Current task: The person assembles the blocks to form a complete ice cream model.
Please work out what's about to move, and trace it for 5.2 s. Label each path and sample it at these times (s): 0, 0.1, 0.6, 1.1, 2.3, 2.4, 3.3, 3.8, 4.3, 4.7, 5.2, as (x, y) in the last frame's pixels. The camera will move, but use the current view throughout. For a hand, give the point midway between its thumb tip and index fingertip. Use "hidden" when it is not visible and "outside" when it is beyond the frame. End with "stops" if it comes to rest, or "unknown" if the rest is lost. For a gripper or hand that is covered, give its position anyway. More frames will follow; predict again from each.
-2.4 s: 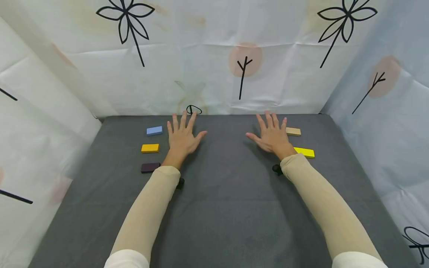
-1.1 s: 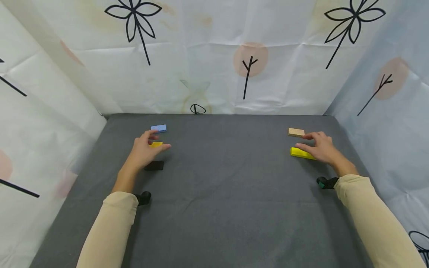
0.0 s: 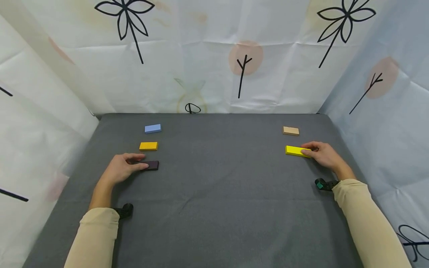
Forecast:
long yellow block: (298, 151) (297, 151) (295, 152) (286, 152) (269, 153) (268, 154) (257, 158) (252, 161) (245, 165) (239, 167) (234, 168)
dark purple block: (149, 165) (149, 165) (154, 162) (163, 157) (185, 150) (187, 149) (199, 146) (206, 144) (212, 142) (216, 142) (222, 142)
left hand: (145, 162) (145, 162) (150, 160) (158, 155) (181, 148) (183, 148) (195, 143) (202, 142) (209, 140) (213, 140) (219, 140)
right hand: (302, 149) (302, 149) (300, 150) (289, 150) (272, 152) (271, 152) (260, 159) (255, 162) (248, 166) (242, 170) (236, 173)

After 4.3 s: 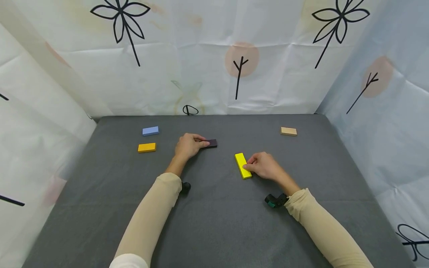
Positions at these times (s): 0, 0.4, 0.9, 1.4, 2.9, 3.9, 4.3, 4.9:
long yellow block: (243, 166) (236, 168) (232, 169) stops
dark purple block: (210, 144) (214, 143) (219, 143) (220, 143) (225, 144) (229, 149) stops
left hand: (206, 142) (210, 141) (216, 141) (216, 139) (218, 143) (222, 148) (222, 150) (223, 152)
right hand: (246, 167) (239, 171) (234, 174) (236, 150) (230, 143) (235, 148) (236, 150) (236, 152)

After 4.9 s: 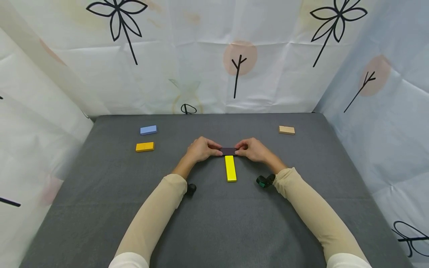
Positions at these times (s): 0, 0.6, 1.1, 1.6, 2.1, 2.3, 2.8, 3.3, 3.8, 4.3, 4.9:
left hand: (221, 151) (221, 152) (219, 149) (214, 143) (202, 138) (194, 136) (168, 134) (149, 134) (136, 138) (138, 143) (144, 144)
right hand: (235, 151) (235, 151) (231, 155) (228, 162) stops

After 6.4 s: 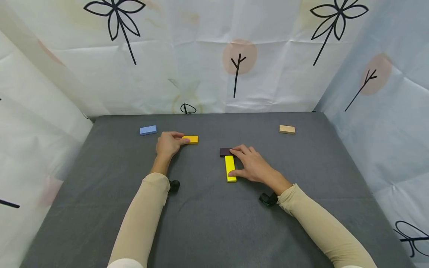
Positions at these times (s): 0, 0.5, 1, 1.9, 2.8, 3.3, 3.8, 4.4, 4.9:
orange block: (190, 139) (200, 139) (206, 139) (216, 143) (222, 144) (225, 145) stops
left hand: (185, 138) (195, 138) (201, 139) (210, 141) (215, 143) (219, 143) (221, 144) stops

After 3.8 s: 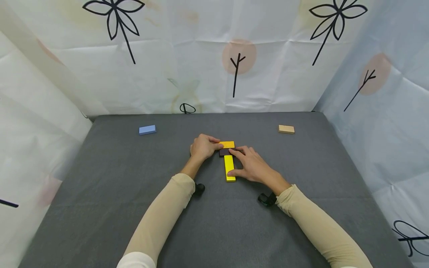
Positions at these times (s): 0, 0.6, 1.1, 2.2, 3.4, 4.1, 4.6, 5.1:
left hand: (220, 143) (221, 143) (222, 143) (222, 140) (184, 123) (148, 120) (139, 125) (141, 127)

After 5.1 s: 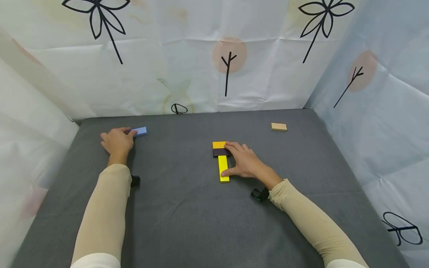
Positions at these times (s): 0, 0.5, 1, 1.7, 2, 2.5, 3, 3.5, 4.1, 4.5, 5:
light blue block: (139, 131) (141, 132) (150, 132) (164, 132) (171, 132) (181, 132) (191, 132) (198, 133) (204, 135) (206, 137) (207, 138)
left hand: (130, 129) (133, 130) (142, 130) (156, 130) (163, 130) (174, 129) (185, 130) (192, 131) (199, 133) (201, 135) (202, 136)

